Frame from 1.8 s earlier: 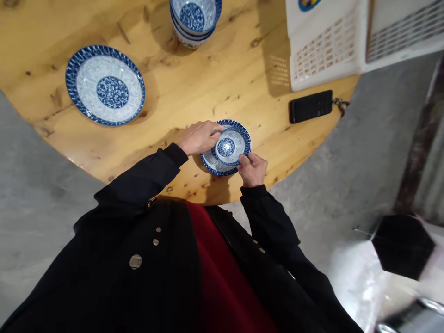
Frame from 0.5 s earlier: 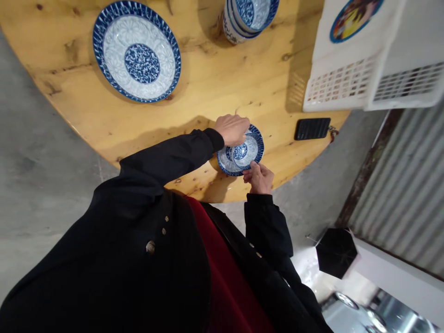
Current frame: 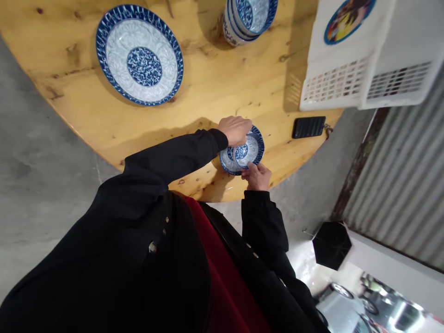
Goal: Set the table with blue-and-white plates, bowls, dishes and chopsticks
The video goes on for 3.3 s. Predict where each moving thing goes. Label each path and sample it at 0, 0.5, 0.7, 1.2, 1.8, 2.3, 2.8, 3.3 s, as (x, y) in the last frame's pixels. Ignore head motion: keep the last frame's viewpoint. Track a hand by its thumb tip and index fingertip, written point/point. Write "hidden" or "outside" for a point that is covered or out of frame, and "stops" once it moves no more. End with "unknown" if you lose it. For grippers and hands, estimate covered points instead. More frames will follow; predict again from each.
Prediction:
left hand: (240, 138)/(245, 136) (237, 132)/(232, 127) (205, 150)/(204, 142) (160, 242)/(162, 227) (0, 245)/(29, 218) outside/(21, 167) (23, 33)/(59, 51) outside
right hand: (249, 163)/(249, 167) (256, 170)/(251, 170) (243, 182)/(239, 176) (186, 226)/(181, 213) (63, 220)/(71, 209) (6, 186)/(12, 177) (94, 73)/(100, 78) (180, 49)/(182, 59)

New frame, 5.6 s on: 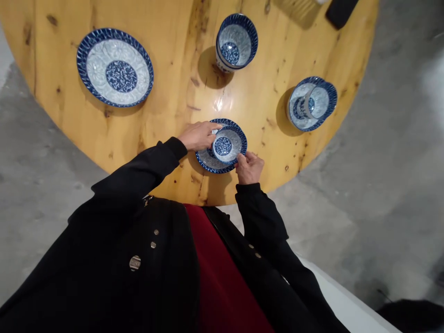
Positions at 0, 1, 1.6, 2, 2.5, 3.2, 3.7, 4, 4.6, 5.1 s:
blue-and-white bowl: (228, 144) (224, 147) (223, 146) (218, 148) stops
left hand: (212, 135)/(218, 129) (214, 137)/(224, 131) (214, 137)/(222, 132) (202, 117)/(208, 116) (168, 136)/(177, 134) (177, 227)/(181, 215) (179, 253)/(182, 239) (162, 246)/(168, 233) outside/(19, 188) outside/(30, 132)
right hand: (239, 155)/(240, 160) (235, 159)/(234, 164) (235, 159)/(234, 164) (245, 171)/(244, 171) (207, 199)/(208, 195) (209, 233)/(207, 223) (199, 247)/(196, 235) (188, 240)/(187, 229) (75, 197)/(79, 190) (163, 115)/(162, 118)

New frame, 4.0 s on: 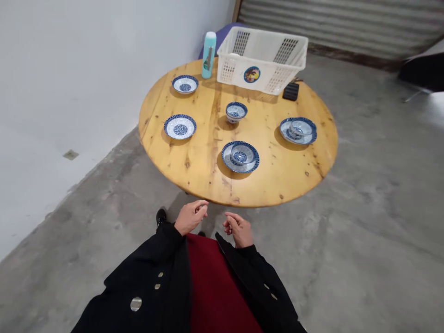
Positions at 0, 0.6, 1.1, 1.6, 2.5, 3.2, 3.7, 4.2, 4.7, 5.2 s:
blue-and-white bowl: (236, 112) (236, 112) (236, 112) (236, 110) (232, 106) (181, 127) stops
left hand: (205, 208)/(209, 207) (124, 165)/(131, 167) (138, 141)/(144, 145) (153, 110)/(156, 119) (169, 100)/(173, 106) (179, 116)/(185, 121) stops
right hand: (226, 215)/(224, 214) (154, 172)/(155, 173) (205, 133)/(205, 135) (237, 115)/(233, 118) (230, 113)/(228, 111) (178, 128)/(182, 131) (177, 129)/(177, 132) stops

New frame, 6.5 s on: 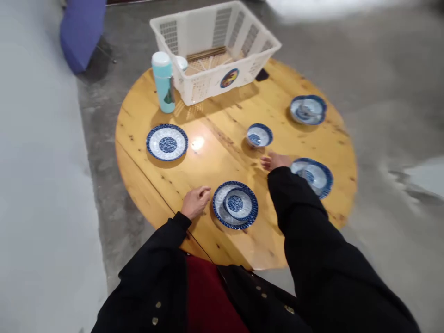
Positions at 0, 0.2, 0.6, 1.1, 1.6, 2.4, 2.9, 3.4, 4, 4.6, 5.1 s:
blue-and-white bowl: (259, 136) (259, 136) (240, 140) (172, 142) (163, 146) (163, 146) (163, 147) (161, 138) stops
left hand: (204, 192)/(208, 191) (204, 188)/(207, 187) (202, 166)/(204, 167) (160, 140)/(159, 148) (153, 142)/(155, 144) (152, 144)/(154, 145) (151, 147)/(155, 146) (137, 138)/(140, 145) (166, 197)/(171, 196) (321, 315)/(315, 309) (372, 278)/(365, 277)

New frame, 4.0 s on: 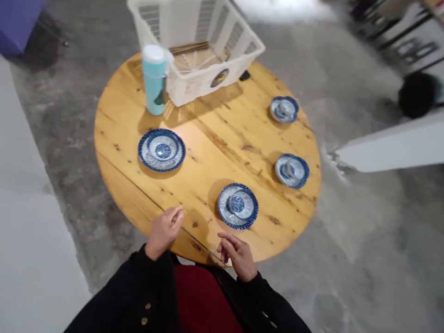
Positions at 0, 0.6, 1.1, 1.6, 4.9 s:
left hand: (182, 214)/(186, 211) (334, 297)/(326, 292) (359, 254)/(352, 253) (391, 217)/(384, 217) (288, 23)/(281, 28)
right hand: (222, 238)/(217, 236) (351, 318)/(327, 305) (385, 280)/(358, 271) (405, 238)/(378, 237) (280, 16)/(272, 27)

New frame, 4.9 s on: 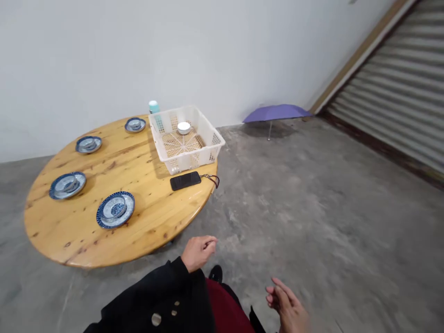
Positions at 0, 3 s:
stack of small white dishes: (184, 128) (165, 249)
left hand: (212, 245)/(218, 246) (163, 266)/(160, 262)
right hand: (272, 283)/(269, 279) (172, 241)/(167, 239)

